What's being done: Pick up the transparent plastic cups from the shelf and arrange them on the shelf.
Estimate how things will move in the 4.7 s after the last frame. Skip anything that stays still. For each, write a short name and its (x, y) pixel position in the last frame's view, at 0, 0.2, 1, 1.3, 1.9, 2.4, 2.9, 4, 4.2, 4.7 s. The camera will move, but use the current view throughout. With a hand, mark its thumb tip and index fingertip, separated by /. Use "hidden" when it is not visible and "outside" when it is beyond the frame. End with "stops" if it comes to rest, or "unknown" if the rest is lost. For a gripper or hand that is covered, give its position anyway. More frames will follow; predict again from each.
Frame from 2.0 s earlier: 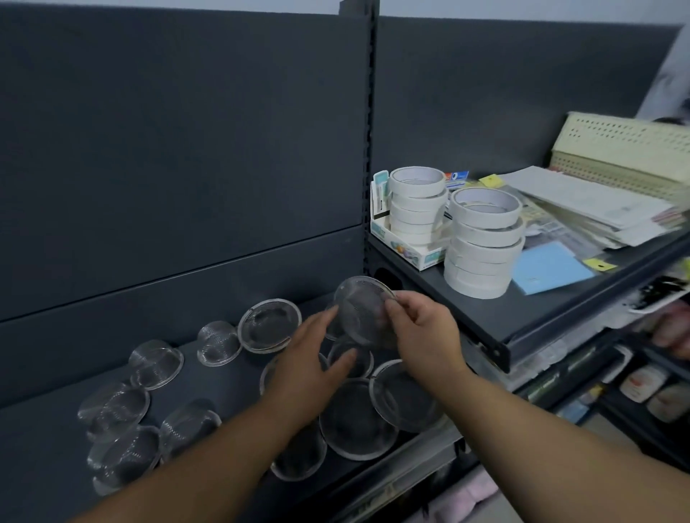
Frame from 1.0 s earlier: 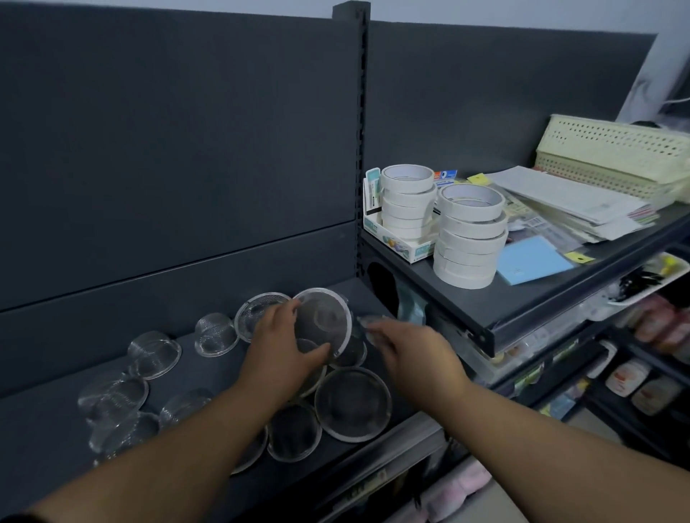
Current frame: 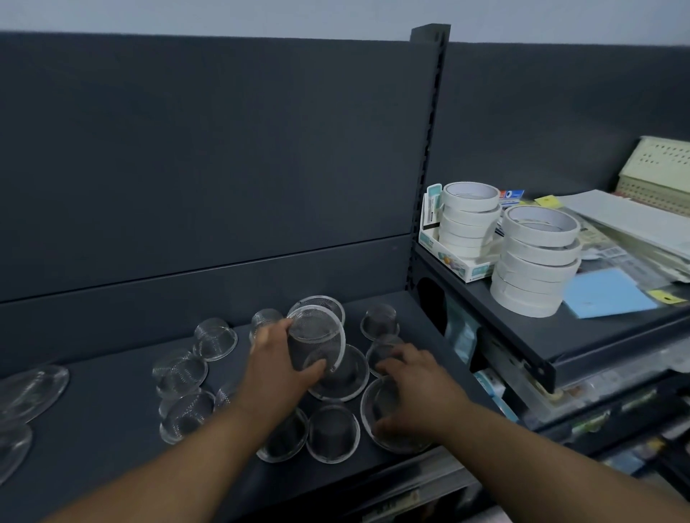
wide clear plastic dish: (315, 339) (316, 343) (203, 360) (11, 436) outside outside outside outside stops
wide clear plastic dish: (395, 414) (394, 414) (257, 390) (39, 488) outside outside outside hidden hidden hidden
wide clear plastic dish: (389, 410) (389, 410) (389, 410) (389, 410) (389, 410) (389, 410) (389, 410) (389, 410) (389, 410) (405, 413)
left hand: (324, 359)/(292, 315) (326, 363)/(293, 318) (194, 390)/(151, 347) outside outside outside outside (271, 441)/(221, 357) (307, 423)/(260, 350) (326, 390)/(291, 341)
right hand: (371, 421)/(373, 357) (380, 421)/(380, 376) (247, 405)/(255, 355) (10, 511)/(48, 436) outside outside outside (334, 395)/(353, 357) (356, 399)/(377, 358) (389, 412)/(392, 374)

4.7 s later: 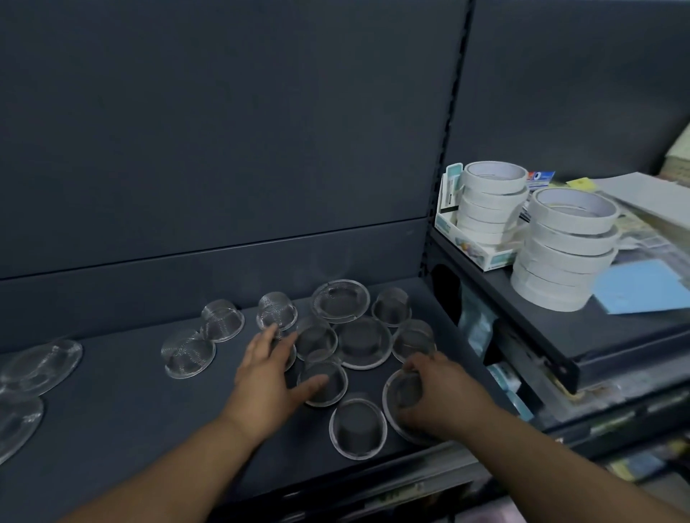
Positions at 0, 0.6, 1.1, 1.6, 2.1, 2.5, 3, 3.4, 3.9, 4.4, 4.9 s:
wide clear plastic dish: (412, 405) (329, 342) (309, 352) (312, 348) (206, 349) (93, 410) (83, 415) (114, 418) (115, 407) stops
wide clear plastic dish: (361, 342) (359, 342) (357, 342) (365, 340) (316, 329) (159, 339) (175, 346) (139, 353) stops
left hand: (330, 378)/(297, 326) (338, 381)/(322, 315) (321, 369)/(302, 311) (321, 359)/(304, 310) (216, 354)/(185, 339) (93, 416)/(56, 399) (59, 422)/(64, 385) (104, 428)/(93, 382) (102, 398)/(101, 365) (260, 352)/(247, 323) (299, 359)/(277, 322)
right hand: (395, 403)/(400, 364) (323, 332)/(338, 312) (345, 340)/(355, 304) (343, 342)/(352, 319) (294, 331)/(312, 310) (122, 353)/(144, 310) (139, 347)/(158, 320) (112, 362)/(120, 327) (138, 341)/(146, 313) (332, 297)/(335, 277) (343, 289)/(336, 286)

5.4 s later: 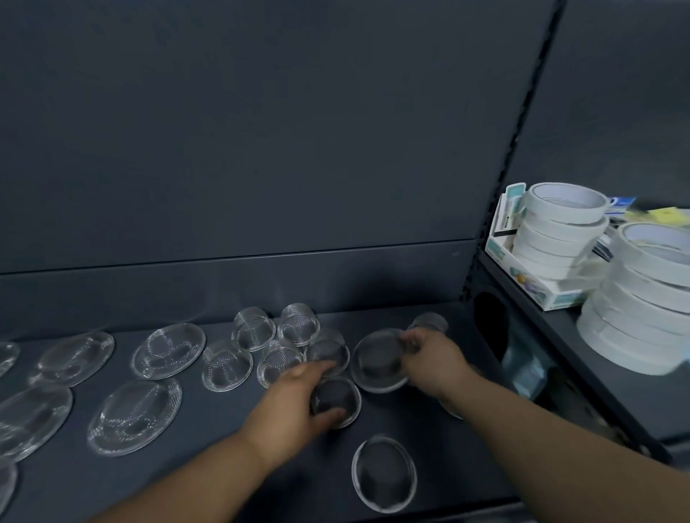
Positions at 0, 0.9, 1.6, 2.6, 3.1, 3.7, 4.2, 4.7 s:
wide clear plastic dish: (381, 360) (313, 356) (59, 505) (75, 508) stops
small clear plastic cup: (327, 352) (327, 352) (327, 352) (327, 352) (327, 352) (327, 352) (321, 357) (354, 401)
small clear plastic cup: (335, 401) (229, 442) outside (190, 470) (208, 495) (202, 497) stops
small clear plastic cup: (384, 473) (384, 473) (384, 473) (331, 462) (289, 472) (304, 484) stops
left hand: (347, 412)/(338, 355) (235, 463)/(224, 398) outside (202, 492)/(200, 418) (220, 510)/(212, 432) (211, 421)/(195, 374) (218, 374)/(224, 333) (306, 477)/(306, 403)
right hand: (406, 355)/(399, 334) (303, 372)/(324, 312) outside/(88, 442) (307, 469)/(326, 414) (271, 508)/(268, 431) (287, 391)/(299, 359) (310, 371)/(312, 332) (344, 418)/(341, 378)

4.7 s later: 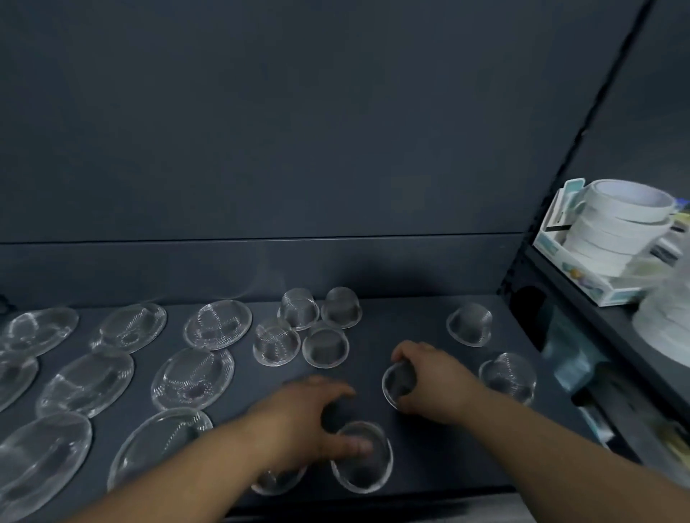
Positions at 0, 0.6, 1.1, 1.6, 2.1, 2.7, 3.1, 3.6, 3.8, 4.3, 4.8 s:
small clear plastic cup: (276, 342) (276, 342) (276, 342) (276, 342) (276, 342) (278, 343) (272, 358) (283, 380) stops
small clear plastic cup: (400, 383) (439, 446) (444, 456) stops
small clear plastic cup: (278, 477) (278, 477) (278, 477) (281, 468) (266, 466) stops
small clear plastic cup: (361, 456) (378, 441) (382, 445) (364, 457) stops
small clear plastic cup: (470, 325) (470, 325) (470, 325) (470, 325) (470, 325) (470, 325) (470, 325) (470, 325) (470, 325) (470, 325) (424, 323)
small clear plastic cup: (508, 377) (508, 377) (495, 379) (400, 379) (355, 395) (350, 387) stops
small clear plastic cup: (326, 345) (326, 345) (326, 345) (326, 345) (326, 345) (324, 344) (315, 329) (417, 361) (421, 377) (424, 387) (424, 387)
left hand: (371, 448)/(361, 381) (395, 465)/(382, 386) (404, 469)/(383, 390) (306, 435)/(301, 412) (298, 415)/(287, 394) (281, 347)/(283, 309) (278, 362)/(276, 326) (336, 371)/(331, 327) (361, 387)/(359, 340) (367, 375)/(355, 331) (318, 339)/(307, 308)
right hand: (396, 398)/(391, 360) (445, 474)/(423, 413) (503, 391)/(488, 353) (404, 391)/(391, 348) (349, 402)/(345, 362) (319, 353)/(323, 309) (305, 337)/(312, 298) (412, 376)/(410, 329) (419, 396)/(415, 344) (433, 344)/(443, 317) (420, 330)/(424, 296)

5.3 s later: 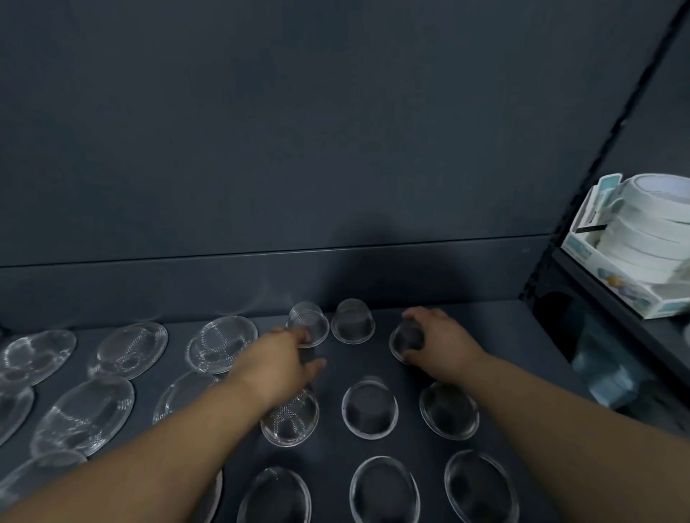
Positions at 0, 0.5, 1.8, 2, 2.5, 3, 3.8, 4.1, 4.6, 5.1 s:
small clear plastic cup: (353, 321) (350, 323) (363, 342) (368, 333) stops
small clear plastic cup: (481, 487) (481, 487) (481, 487) (481, 487) (481, 487) (481, 487) (481, 487) (481, 487) (481, 487) (492, 495)
small clear plastic cup: (406, 341) hidden (414, 349) (417, 341) (427, 336) stops
small clear plastic cup: (448, 409) (448, 409) (448, 409) (448, 409) (447, 405) (452, 400) (453, 403) (438, 393) (469, 413) (483, 410)
left hand: (325, 357)/(312, 332) (315, 328)/(313, 298) (355, 343)/(364, 312) (359, 333)/(365, 307) (395, 404)/(381, 358) (416, 431)/(392, 388) (415, 498)/(387, 427) (411, 496)/(385, 431) (413, 496)/(387, 431) (423, 499)/(396, 434)
right hand: (403, 353)/(402, 312) (357, 339)/(351, 301) (420, 357)/(403, 320) (423, 347)/(407, 312) (440, 414)/(431, 358) (460, 408)/(463, 370) (460, 430)/(453, 394) (446, 404)/(431, 351) (454, 443)/(445, 400) (484, 505)/(462, 449)

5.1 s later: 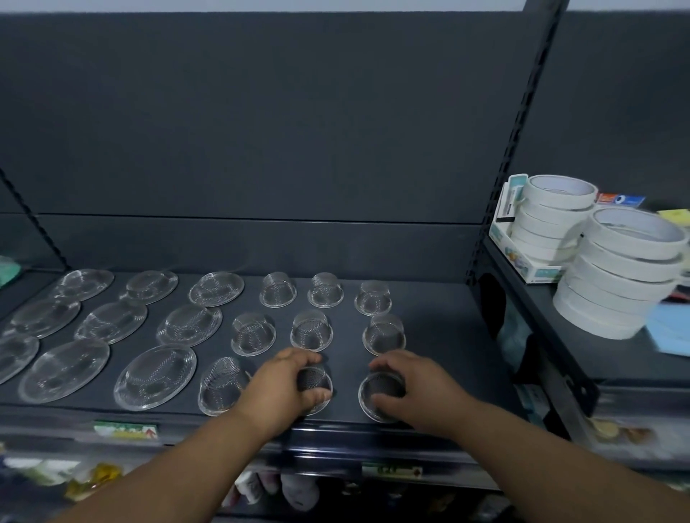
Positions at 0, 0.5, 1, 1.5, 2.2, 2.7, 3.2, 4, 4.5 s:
small clear plastic cup: (384, 334) (383, 334) (375, 336) (378, 333) (378, 333) (378, 333) (378, 333) (362, 326) (376, 336)
left hand: (329, 391)/(322, 350) (313, 334)/(304, 294) (319, 318)/(317, 291) (325, 291)/(329, 265) (251, 323)/(246, 312) (256, 388)/(247, 347) (246, 336)/(236, 295) (283, 333)/(281, 309) (324, 407)/(329, 361)
right hand: (370, 397)/(366, 363) (380, 343)/(381, 302) (369, 325)/(373, 295) (372, 299)/(368, 275) (297, 336)/(302, 326) (290, 406)/(286, 361) (300, 340)/(310, 301) (331, 323)/(337, 305) (358, 406)/(357, 363)

